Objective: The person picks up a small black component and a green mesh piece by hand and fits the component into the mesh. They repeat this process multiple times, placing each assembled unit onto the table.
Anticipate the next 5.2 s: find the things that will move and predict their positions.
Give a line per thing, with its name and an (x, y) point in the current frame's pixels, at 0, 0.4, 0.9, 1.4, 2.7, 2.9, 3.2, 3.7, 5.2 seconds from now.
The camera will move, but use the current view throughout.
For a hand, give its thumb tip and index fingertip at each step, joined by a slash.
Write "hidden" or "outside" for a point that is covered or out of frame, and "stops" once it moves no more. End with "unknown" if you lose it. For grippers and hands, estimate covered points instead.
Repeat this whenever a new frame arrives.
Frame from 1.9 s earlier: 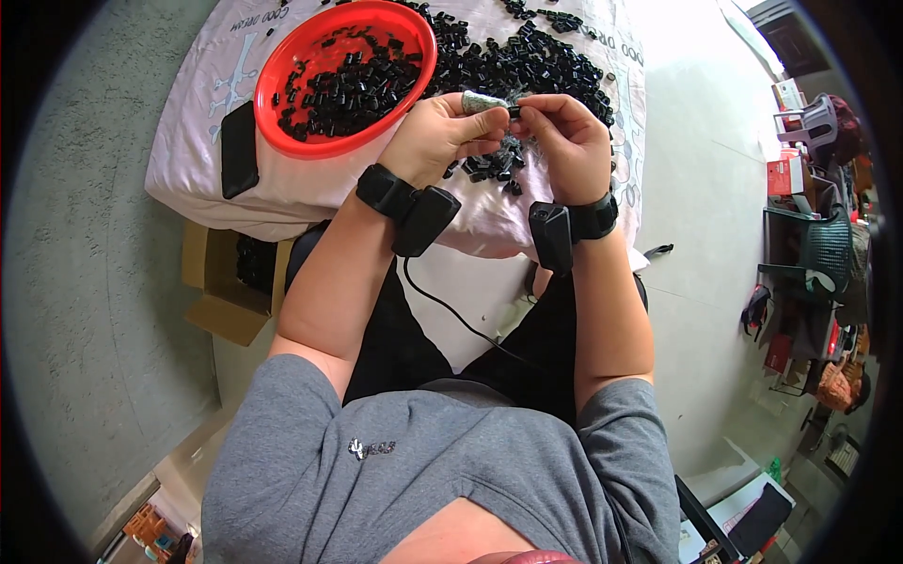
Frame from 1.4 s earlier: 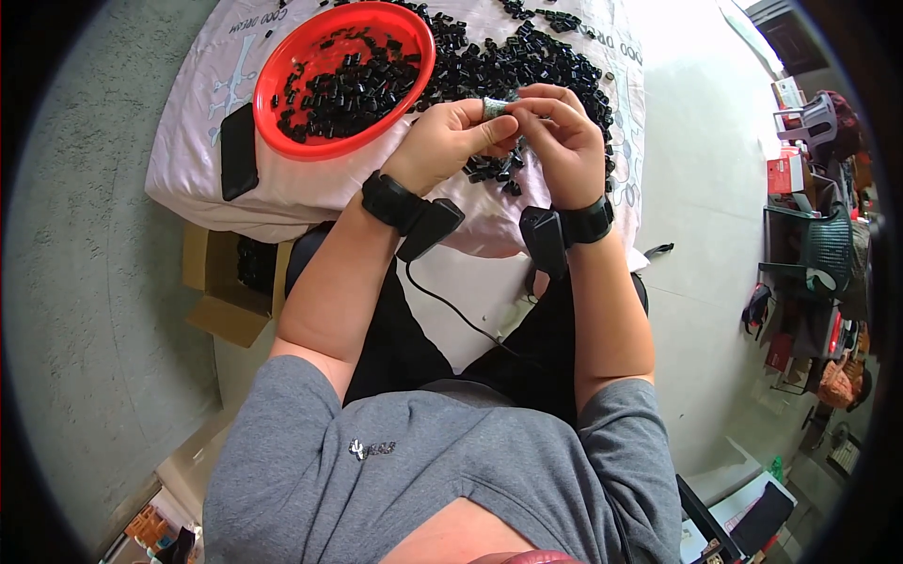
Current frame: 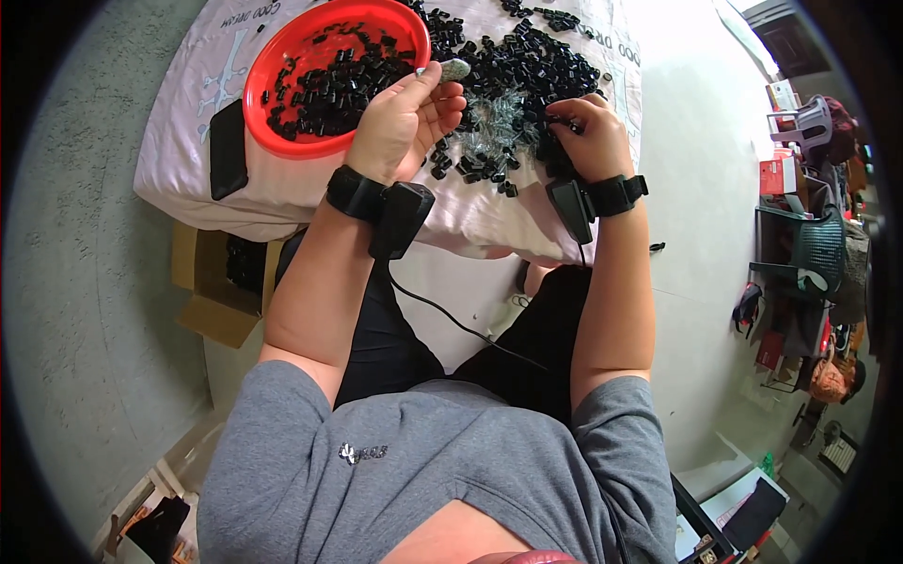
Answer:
small black plastic component: hidden (480, 94) (494, 112) (497, 108) (478, 90) (489, 102) (495, 107) (506, 111) (501, 103)
small black plastic component: hidden hidden hidden hidden hidden (520, 119) (524, 111) (516, 108) (509, 103)
left hand: (427, 65)/(443, 78) (462, 85)/(473, 91) (483, 108)/(488, 98) (484, 102)/(491, 98) (465, 87)/(473, 81) (477, 94)/(480, 90) (483, 100)/(487, 94) (491, 104)/(494, 98) (491, 100)/(489, 92)
right hand: (556, 125)/(553, 110) (551, 116)/(550, 104) (520, 144)/(522, 131) (524, 118)/(519, 110) (522, 152)/(515, 137) (530, 130)/(522, 113) (528, 123)/(522, 99) (520, 119)/(522, 107) (515, 114)/(517, 103)

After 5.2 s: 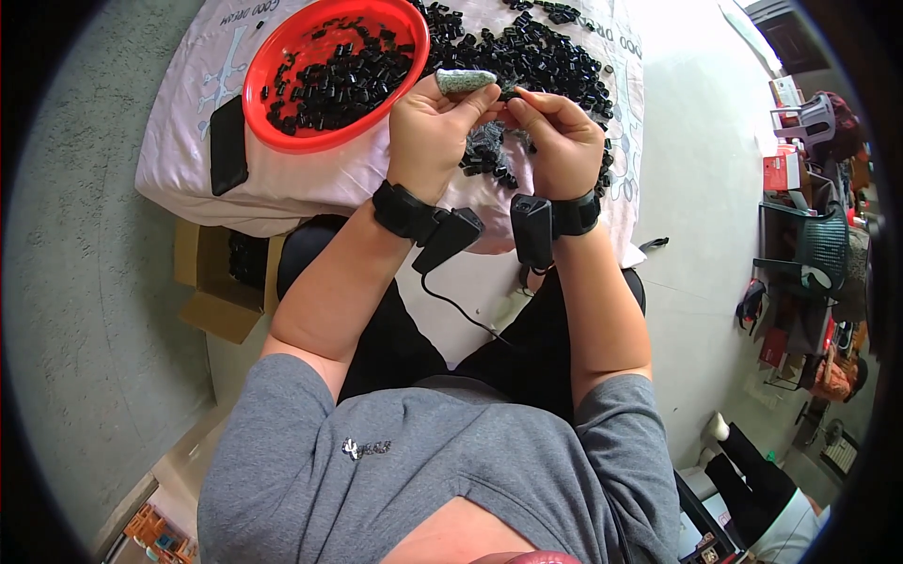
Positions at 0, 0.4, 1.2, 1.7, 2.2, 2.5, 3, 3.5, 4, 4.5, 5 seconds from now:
small black plastic component: hidden hidden hidden hidden hidden hidden hidden hidden (480, 150) (494, 114) (477, 95)
left hand: (492, 91)/(490, 84) (488, 88)/(497, 85) (496, 92)/(515, 100) (498, 94)/(515, 102) (495, 109)/(509, 111) (500, 116)/(509, 117) (495, 108)/(514, 106) (475, 83)/(494, 87) (353, 50)/(399, 54) (483, 107)/(484, 113) (473, 99)/(476, 91)
right hand: (516, 106)/(519, 94) (518, 103)/(518, 88) (535, 95)/(531, 86) (522, 110)/(526, 93) (502, 120)/(511, 87) (494, 115)/(505, 89) (494, 110)/(504, 90) (506, 105)/(509, 85) (501, 151)/(487, 143) (510, 123)/(502, 109) (523, 155)/(518, 146)

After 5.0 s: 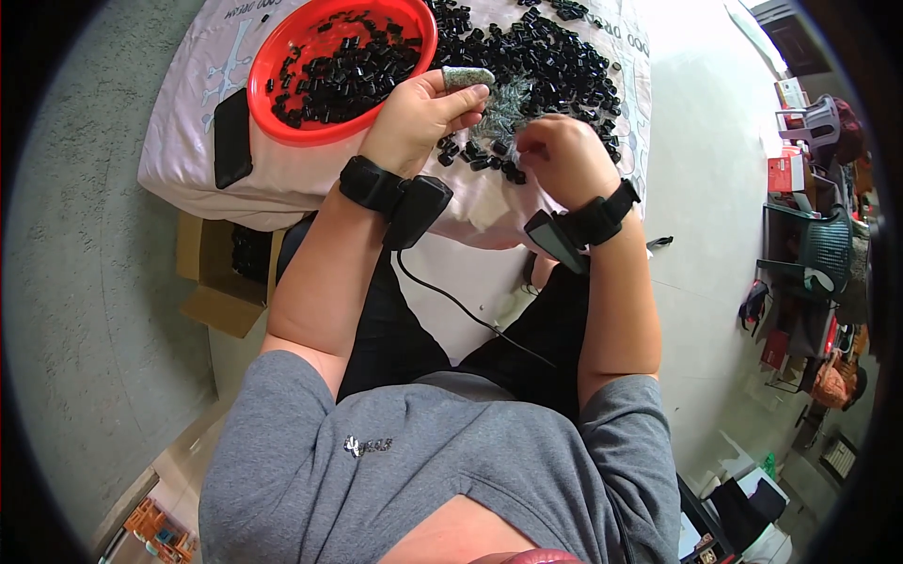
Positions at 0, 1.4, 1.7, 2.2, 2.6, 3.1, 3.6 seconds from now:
small black plastic component: (485, 90) (516, 103) (491, 79) (492, 82) (507, 102) (510, 106) (512, 95)
small black plastic component: hidden hidden hidden (539, 120) (535, 97) (541, 91) (532, 90)
left hand: (481, 94)/(484, 85) (504, 103)/(510, 101) (481, 82)/(487, 79) (480, 83)/(485, 80) (498, 97)/(504, 92) stops
right hand: (531, 151)/(526, 142) (541, 110)/(538, 86) (527, 130)/(519, 122) (527, 125)/(521, 109) (549, 100)/(533, 84) stops

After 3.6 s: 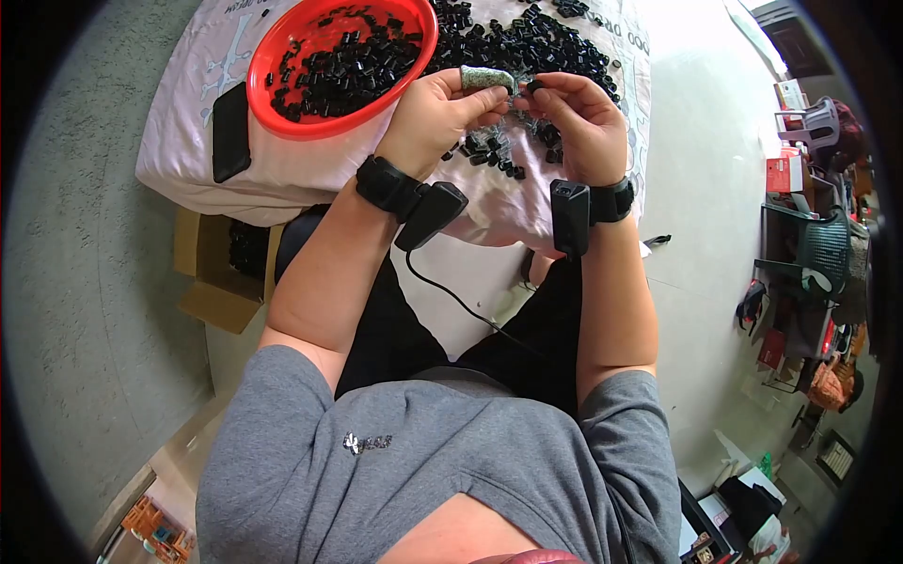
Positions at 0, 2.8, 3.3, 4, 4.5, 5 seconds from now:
small black plastic component: hidden (534, 102) (512, 177) (604, 228) (501, 143) (460, 87)
left hand: (501, 95)/(509, 89) (300, 13)/(312, 8) (261, 25)/(277, 21) outside (483, 126)/(486, 122) (448, 88)/(456, 87)
right hand: (542, 95)/(540, 78) (547, 111)/(540, 95) (530, 209)/(523, 188) (614, 242)/(609, 227) (525, 158)/(513, 134) (543, 135)/(531, 118)

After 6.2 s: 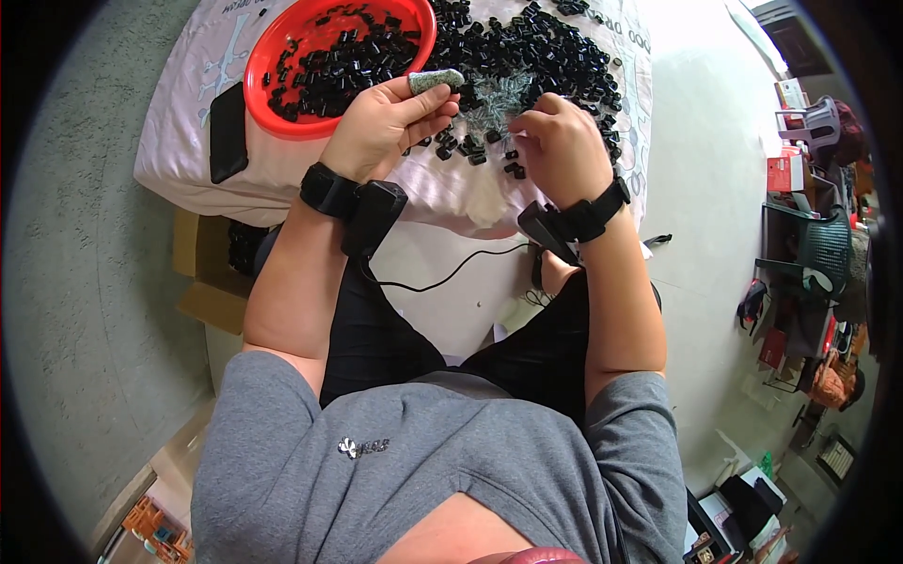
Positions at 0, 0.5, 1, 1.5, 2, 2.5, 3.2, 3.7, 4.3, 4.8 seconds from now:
small black plastic component: (457, 89) (470, 97) (473, 95) (479, 100) (494, 109) (499, 115) (475, 89) (481, 95) (492, 100) (493, 95)
small black plastic component: hidden hidden hidden hidden hidden hidden (494, 137) (515, 98) (504, 97) (502, 93)
small greenish wire piece: hidden hidden (511, 130) (521, 122) (505, 106) (503, 111) hidden hidden hidden hidden
left hand: (439, 90)/(451, 85) (455, 95)/(466, 94) (459, 94)/(469, 94) (465, 100)/(476, 98) (482, 109)/(491, 107) (488, 115)/(494, 109) (460, 89)/(470, 85) (465, 94)/(475, 90) (480, 102)/(486, 94) (481, 99)/(486, 90)
right hand: (529, 135)/(521, 129) (534, 119)/(527, 106) (537, 131)/(528, 122) (537, 121)/(534, 114) (523, 113)/(516, 91) (517, 115)/(515, 99) (508, 141)/(495, 125) (521, 111)/(515, 91) (516, 102)/(509, 92) (519, 99)/(512, 92)

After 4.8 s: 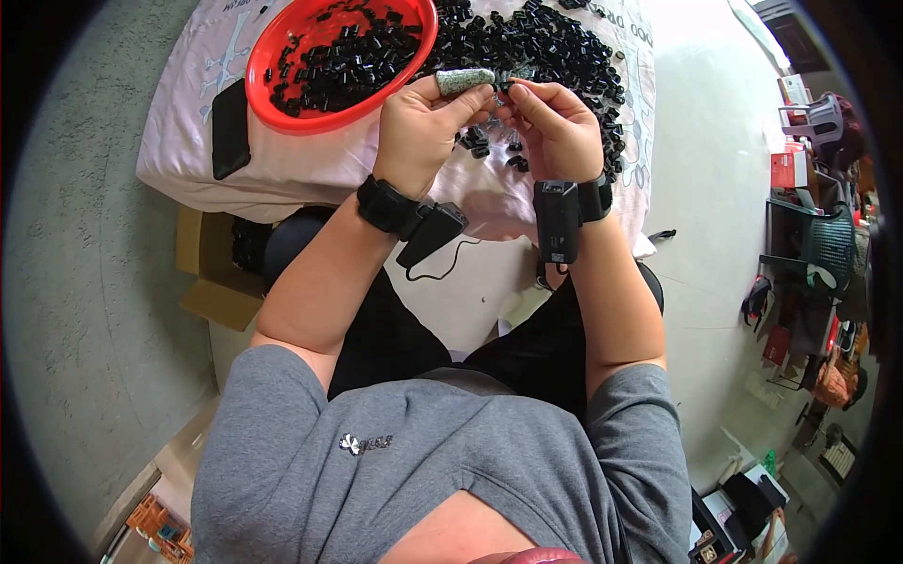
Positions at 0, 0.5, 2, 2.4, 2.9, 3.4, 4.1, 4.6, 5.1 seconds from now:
small black plastic component: hidden hidden hidden hidden hidden hidden hidden (515, 146) (506, 106)
left hand: (484, 92)/(489, 83) (483, 92)/(487, 84) (471, 89)/(492, 91) (474, 85)/(491, 111) (473, 90)/(494, 79) (485, 94)/(506, 102) (486, 100)/(496, 103) (341, 38)/(391, 43) (493, 94)/(509, 114)
right hand: (523, 92)/(515, 85) (523, 91)/(514, 88) (498, 119)/(486, 81) (502, 116)/(489, 80) (500, 108)/(497, 84) (511, 105)/(506, 88) (489, 108)/(492, 75) (535, 137)/(523, 125) (523, 113)/(519, 103)

